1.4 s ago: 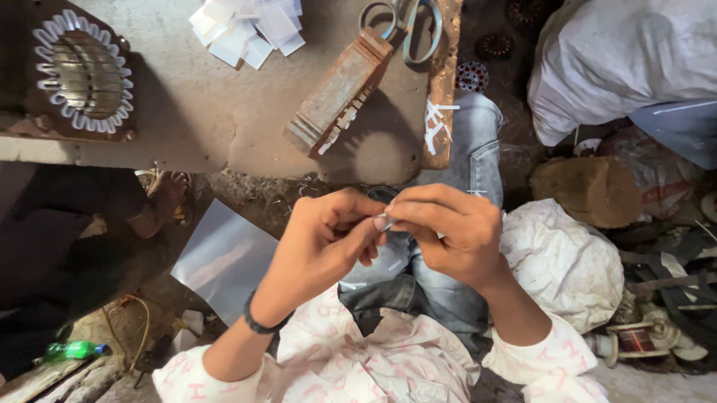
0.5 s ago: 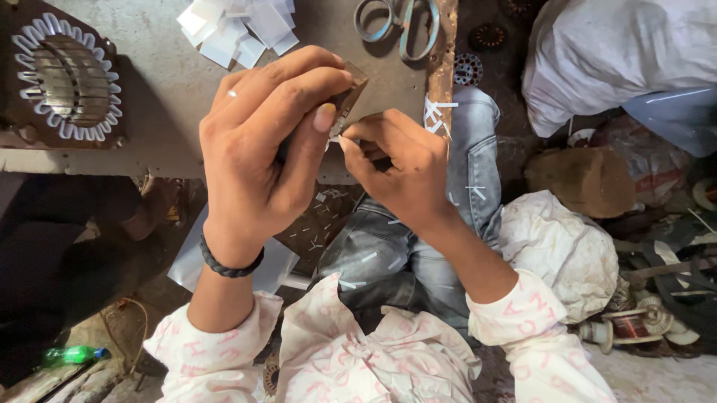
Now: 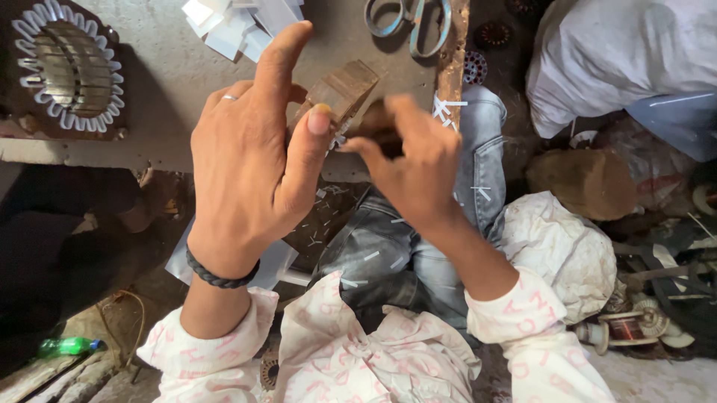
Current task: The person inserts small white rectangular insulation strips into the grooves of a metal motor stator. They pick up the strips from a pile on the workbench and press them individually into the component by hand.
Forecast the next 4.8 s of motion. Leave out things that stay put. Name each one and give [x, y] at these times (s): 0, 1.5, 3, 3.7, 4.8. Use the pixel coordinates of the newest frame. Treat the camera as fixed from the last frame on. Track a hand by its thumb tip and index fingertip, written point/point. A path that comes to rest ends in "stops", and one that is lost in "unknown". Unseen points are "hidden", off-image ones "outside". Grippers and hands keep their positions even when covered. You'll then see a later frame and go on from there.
rusty metal motor stator: [334, 103] [342, 83] [342, 83] [342, 83] [353, 69]
white insulation strip: hidden hidden [393, 201] [394, 214] [374, 107]
left hand: [330, 107]/[295, 32] [238, 92]/[221, 67] [381, 210]/[379, 203] [372, 215]/[383, 213] [322, 109]/[334, 86]
right hand: [342, 133]/[377, 110] [387, 102]/[406, 96] [401, 199]/[412, 176] [409, 205]/[402, 199] [370, 115]/[384, 95]

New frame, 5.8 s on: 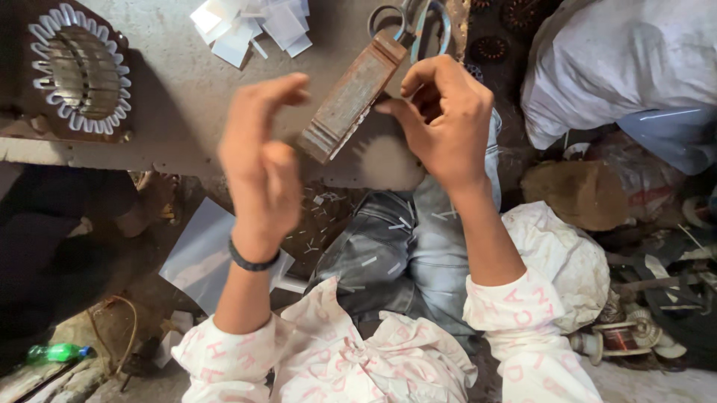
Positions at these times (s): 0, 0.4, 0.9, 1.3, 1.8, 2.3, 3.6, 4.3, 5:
rusty metal motor stator: [352, 98] [352, 98] [352, 98] [352, 98] [352, 98] [352, 98] [356, 98] [382, 59] [374, 77]
white insulation strip: hidden hidden [264, 155] [364, 214] [394, 221] [391, 209] [371, 135] hidden hidden
left hand: [291, 128]/[291, 84] [280, 78]/[270, 47] [257, 187]/[252, 163] [348, 220]/[344, 213] [380, 223]/[384, 217] [331, 192]/[326, 174] [373, 96]/[343, 77] [382, 48]/[356, 14] [303, 102]/[287, 67]
right hand: [377, 97]/[411, 87] [400, 77]/[418, 79] [408, 77]/[420, 81] [370, 214]/[379, 184] [407, 207]/[408, 206] [402, 207]/[404, 195] [375, 134]/[393, 122] [413, 89]/[427, 83] [421, 85]/[429, 82]

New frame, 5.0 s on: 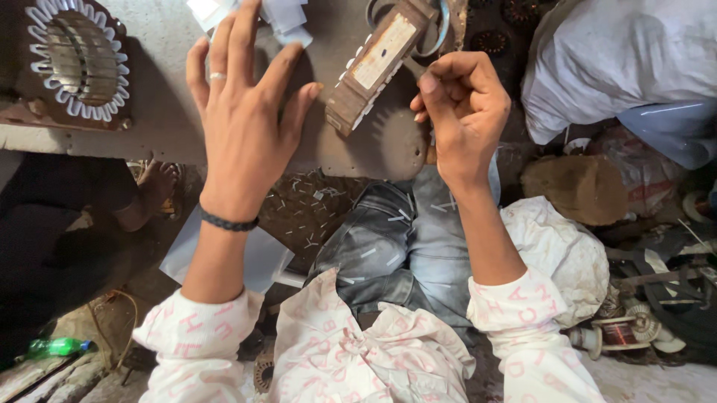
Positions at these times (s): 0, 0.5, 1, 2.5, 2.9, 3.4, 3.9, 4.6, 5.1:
rusty metal motor stator: [379, 63] [379, 63] [379, 63] [378, 86] [362, 89] [337, 104] [338, 116] [365, 69] [381, 63]
white insulation strip: [294, 37] [284, 134] [344, 186] [396, 161] [365, 139] [354, 146] [350, 147] hidden hidden
left hand: [306, 91]/[290, 55] [310, 189]/[281, 150] [330, 194]/[328, 190] [416, 20]/[403, 23] [361, 98]/[363, 72] [328, 137]/[298, 63] [327, 158]/[311, 77] [390, 69]/[342, 11] [259, 36]/[247, 25]
right hand: [425, 76]/[433, 74] [419, 84]/[427, 79] [366, 192]/[375, 158] [403, 164]/[409, 156] [375, 144]/[379, 139] [354, 156]/[364, 133] [353, 138]/[383, 118] [407, 112]/[423, 104] [413, 108]/[425, 103]

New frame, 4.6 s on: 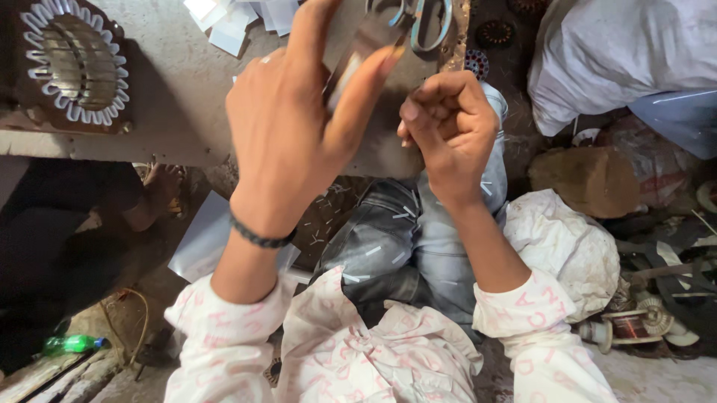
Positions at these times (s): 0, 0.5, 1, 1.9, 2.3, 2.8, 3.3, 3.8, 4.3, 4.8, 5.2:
rusty metal motor stator: [361, 63] [377, 56] [377, 56] [377, 56] [377, 56] [377, 56] [378, 58] [364, 86] [346, 97] stops
white insulation strip: hidden hidden [255, 65] [354, 180] [402, 193] [401, 203] [402, 157] [380, 123] [363, 131] [351, 132] hidden
left hand: [386, 63]/[333, 2] [248, 32]/[235, 20] [258, 77]/[243, 66] [345, 186]/[337, 169] [390, 201]/[389, 193] [384, 201]/[389, 202] [417, 17]/[417, 14] [383, 70]/[407, 51] [364, 121]/[327, 46] [356, 128]/[332, 54] [364, 103]/[313, 37]
right hand: [405, 107]/[422, 98] [412, 103]/[424, 97] [408, 104]/[421, 96] [385, 190]/[397, 157] [408, 187]/[419, 179] [407, 201]/[406, 187] [412, 161]/[418, 153] [379, 125]/[384, 117] [369, 138]/[376, 122] [360, 119]/[386, 104] [370, 121]/[395, 105]

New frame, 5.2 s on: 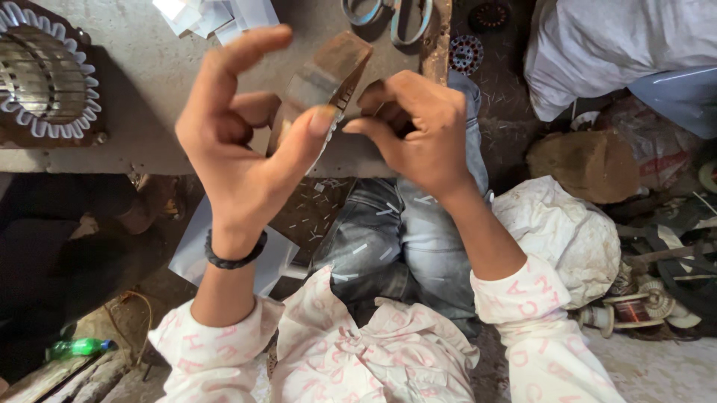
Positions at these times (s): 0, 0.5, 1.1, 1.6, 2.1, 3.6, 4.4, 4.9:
white insulation strip: [230, 31] [230, 31] [232, 115] [348, 207] [391, 184] [351, 133] hidden hidden
left hand: [332, 102]/[275, 37] [202, 13]/outside [258, 167]/[231, 135] [333, 217]/[329, 211] [378, 197]/[376, 189] [363, 66]/[366, 37] [335, 83]/[335, 54] [336, 84]/[339, 58]
right hand: [347, 120]/[372, 101] [374, 94]/[384, 91] [385, 87]/[390, 85] [360, 207]/[364, 177] [393, 181]/[402, 166] [347, 133]/[353, 122] [334, 127]/[339, 108] [335, 127]/[344, 105]

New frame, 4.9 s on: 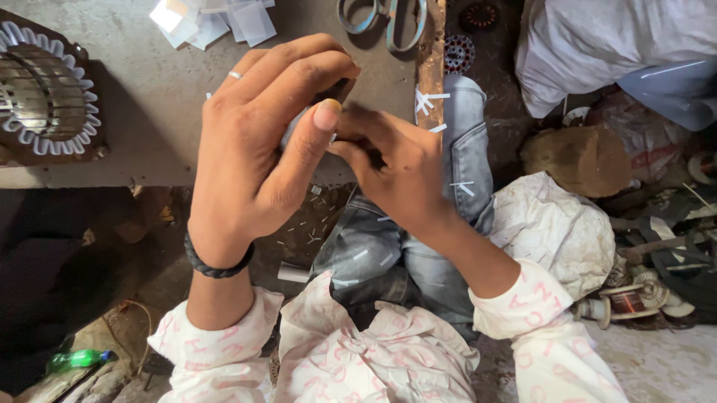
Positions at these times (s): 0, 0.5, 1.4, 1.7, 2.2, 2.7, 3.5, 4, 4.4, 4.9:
rusty metal motor stator: [310, 114] [325, 100] [320, 105] stops
white insulation strip: hidden hidden hidden [121, 15] [379, 208] [398, 215] [361, 147] [347, 123] [352, 131] [342, 129]
left hand: [340, 105]/[342, 78] [345, 74]/[353, 53] [173, 29]/[150, 27] [135, 17]/[131, 9] [368, 214]/[360, 197] [385, 219]/[386, 214] [272, 182]/[292, 176] [281, 161]/[301, 101] [280, 162]/[302, 99] [273, 166]/[298, 102]
right hand: [337, 139]/[346, 117] [349, 123]/[370, 113] [345, 101]/[363, 98] [361, 105]/[376, 105] [386, 208]/[394, 177] [418, 205]/[412, 203] [373, 149]/[377, 144] [354, 129]/[361, 123] [355, 137]/[360, 122] [342, 117]/[376, 103]

